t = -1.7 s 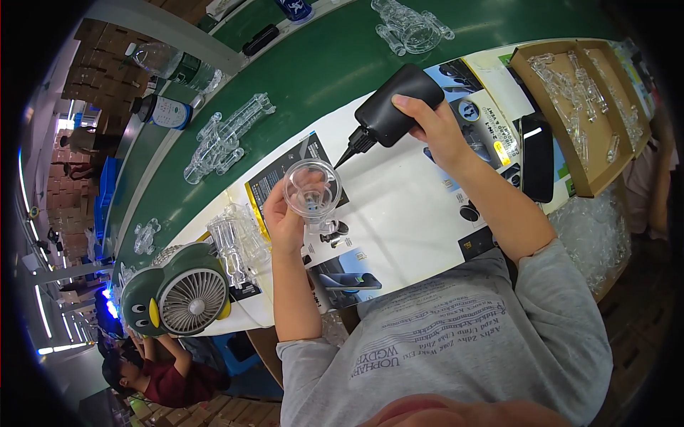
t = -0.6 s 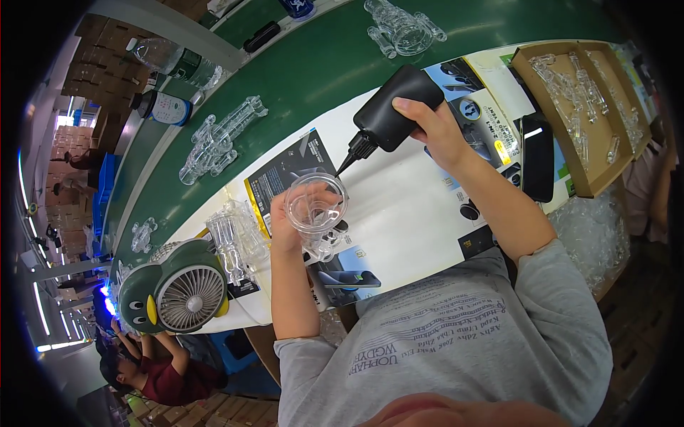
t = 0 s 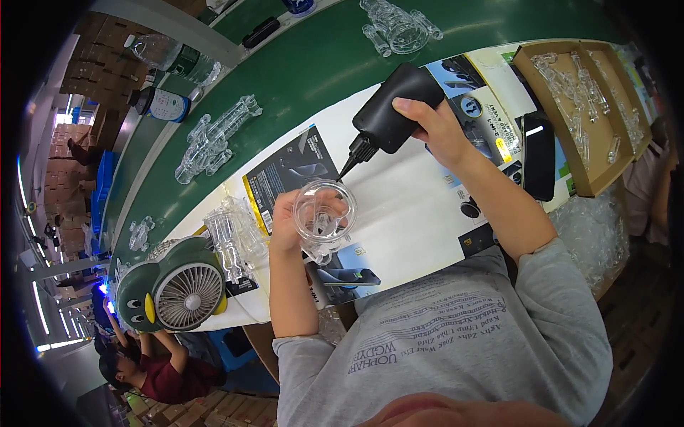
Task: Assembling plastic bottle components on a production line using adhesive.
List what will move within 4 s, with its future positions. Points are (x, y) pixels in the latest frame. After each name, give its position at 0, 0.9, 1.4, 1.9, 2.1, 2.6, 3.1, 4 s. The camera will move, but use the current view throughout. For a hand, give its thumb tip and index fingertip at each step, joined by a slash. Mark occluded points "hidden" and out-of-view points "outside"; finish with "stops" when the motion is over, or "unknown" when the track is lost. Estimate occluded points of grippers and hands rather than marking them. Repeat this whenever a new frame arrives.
black glue bottle: (393, 112) (392, 121) (391, 124) (396, 131) (398, 133) (397, 92) (366, 108) (352, 147)
clear plastic flanged tube: (323, 218) (341, 227) (344, 228) (344, 225) (341, 218) (311, 200) (324, 200) (325, 178)
left hand: (312, 203)/(331, 196) (330, 215)/(351, 207) (335, 216)/(354, 207) (337, 215)/(354, 204) (334, 206)/(351, 196) (296, 179)/(323, 168) (312, 177)/(334, 167) (308, 192)/(304, 155)
right hand: (396, 104)/(390, 93) (394, 115)/(386, 104) (392, 119)/(384, 104) (394, 131)/(388, 121) (396, 142)/(391, 127) (402, 91)/(400, 94) (381, 122)/(362, 95) (352, 217)/(327, 167)

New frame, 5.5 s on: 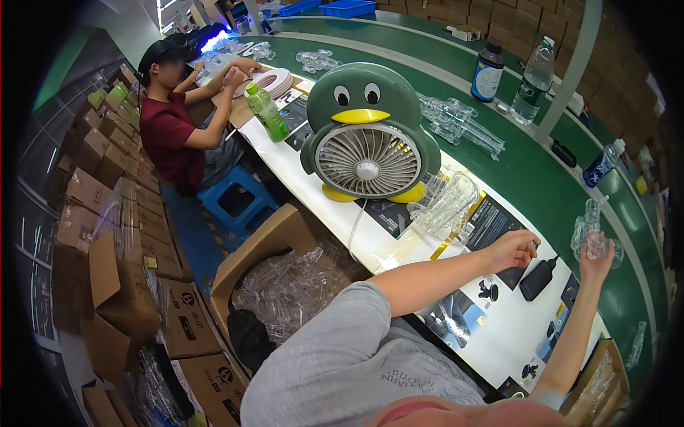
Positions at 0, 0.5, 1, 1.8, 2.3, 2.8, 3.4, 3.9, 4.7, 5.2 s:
clear plastic flanged tube: (594, 243) (587, 300) (530, 312) (534, 305) (557, 298) (552, 284) (542, 283) (543, 285) (540, 286) (540, 277)
clear plastic bottle body with side tubes: (590, 222) (583, 257) (542, 263) (514, 218) (518, 224) (517, 221) (518, 221) (521, 224) (517, 228) (514, 221)
left hand: (535, 237)/(539, 244) (534, 248)/(541, 254) (537, 260)/(544, 259) (503, 195)/(524, 208) (513, 209)/(526, 216) (514, 211)/(519, 212) (519, 217)/(518, 209) (521, 221)/(520, 211) (520, 226)/(516, 213) (516, 226)/(516, 216)
right hand: (611, 244)/(603, 234) (579, 301)/(578, 281) (522, 313)/(534, 291) (523, 306)/(542, 285) (541, 319)/(547, 302) (533, 304)/(558, 283) (530, 301)/(552, 277) stops

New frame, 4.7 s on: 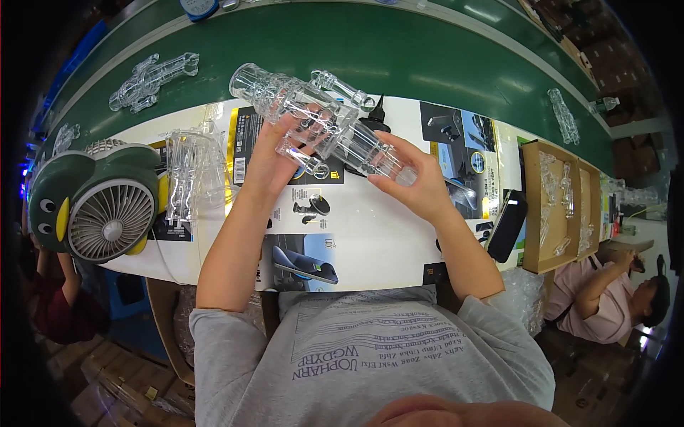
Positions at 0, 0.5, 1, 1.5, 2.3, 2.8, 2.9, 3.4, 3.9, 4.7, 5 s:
black glue bottle: (373, 128) (373, 128) (373, 128) (373, 128) (373, 128) (373, 128) (373, 128) (373, 128) (373, 128) (373, 128) (373, 147)
clear plastic flanged tube: (374, 156) (363, 147) (345, 185) (333, 261) (419, 246) (445, 67) (443, 53) (426, 50) (442, 51) stops
clear plastic bottle body with side tubes: (299, 111) (284, 105) (268, 143) (245, 196) (319, 147) (385, 28) (385, 28) (377, 42) (362, 35) stops
clear plastic flanged tube: hidden hidden hidden hidden hidden hidden hidden hidden (201, 179) (300, 113) (298, 111)
left hand: (287, 115)/(288, 96) (285, 117)/(290, 100) (260, 103)/(287, 87) (280, 216)/(249, 86) (249, 118)/(261, 47) (285, 103)/(287, 98) (283, 102)/(287, 97) (295, 103)/(297, 100) (299, 102)/(298, 96) (272, 91)/(311, 87) (268, 93)/(304, 88)
right hand: (373, 182)/(379, 136) (377, 180)/(378, 131) (393, 197)/(375, 156) (354, 216)/(355, 168) (370, 191)/(381, 148) (425, 85)/(444, 58) (423, 74)/(441, 46) (427, 61)/(424, 35) (220, 131)/(219, 114) (374, 91)/(359, 74) (380, 140)/(353, 132)

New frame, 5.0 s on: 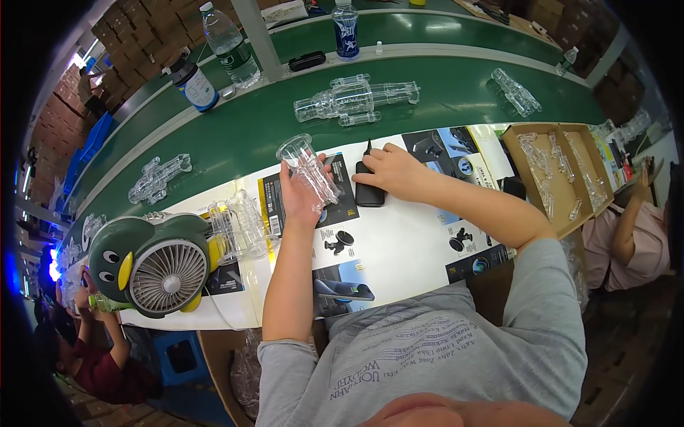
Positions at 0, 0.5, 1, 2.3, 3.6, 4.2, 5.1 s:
black glue bottle: (370, 181) (423, 150) (424, 153) (420, 164) (420, 163) (425, 160) (434, 157)
clear plastic flanged tube: (309, 172) (315, 174) (330, 181) (333, 187) (337, 188) (338, 187) (338, 182)
left hand: (282, 163)/(309, 153) (288, 164)/(316, 154) (343, 187)/(326, 164) (342, 183)/(331, 161) (345, 183)/(334, 162) stops
right hand: (379, 177)/(356, 176) (424, 151)/(413, 141) (428, 150)/(424, 154) (425, 165)/(414, 172) (425, 165)/(411, 173) (428, 162)/(416, 169) (428, 166)/(421, 165)

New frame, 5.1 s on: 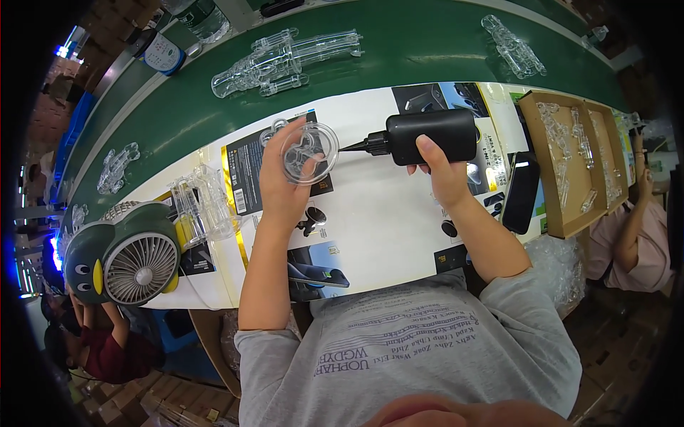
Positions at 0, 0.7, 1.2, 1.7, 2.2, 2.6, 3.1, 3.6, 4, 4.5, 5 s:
clear plastic flanged tube: (306, 151) (308, 145) (307, 144) (310, 146) (307, 149) (304, 154) (302, 165) (303, 175) (305, 180) (306, 193) (313, 216)
left hand: (318, 156)/(297, 129) (311, 154)/(288, 130) (297, 152)/(289, 122) (295, 154)/(291, 123) (298, 159)/(290, 128) (297, 161)/(286, 130) (292, 165)/(289, 137) (290, 174)/(293, 145) (292, 181)/(300, 152) (291, 192)/(308, 163) (298, 209)/(313, 184)

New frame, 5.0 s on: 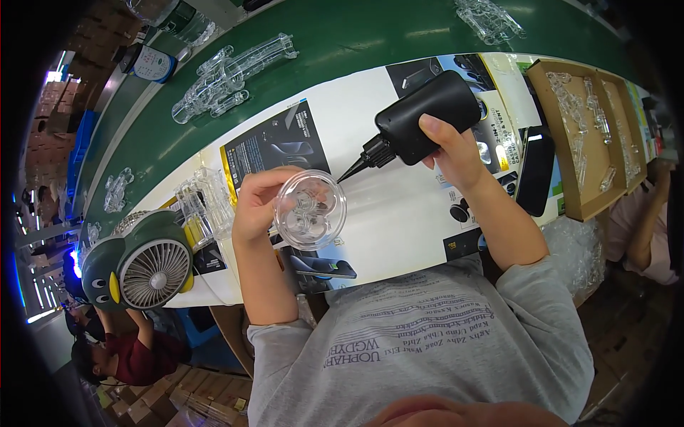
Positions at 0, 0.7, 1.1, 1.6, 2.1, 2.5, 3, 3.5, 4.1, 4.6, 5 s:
black glue bottle: (423, 120) (421, 122) (419, 126) (416, 130) (414, 135) (413, 135) (414, 132) (419, 89) (362, 92) stops
clear plastic flanged tube: (309, 211) (317, 223) (322, 231) (324, 239) (324, 244) (323, 245) (323, 241) (330, 223) (328, 188) (359, 124) (465, 28)
left hand: (292, 206)/(307, 177) (300, 214)/(321, 189) (308, 220)/(330, 201) (315, 225)/(340, 211) (322, 227)/(341, 220) (322, 229)/(339, 221) (315, 230)/(334, 215) (318, 224)/(334, 195) (314, 196)/(324, 164) (318, 152)/(307, 122) (282, 135)/(286, 122)
right hand: (422, 119)/(408, 115) (418, 121)/(409, 118) (415, 127)/(409, 130) (412, 138)/(401, 129) (410, 146)/(399, 134) (408, 148)/(397, 133) (411, 142)/(399, 127) (407, 97)/(403, 94) (397, 110)/(391, 82) (370, 159)/(368, 122) (452, 26)/(446, 23)

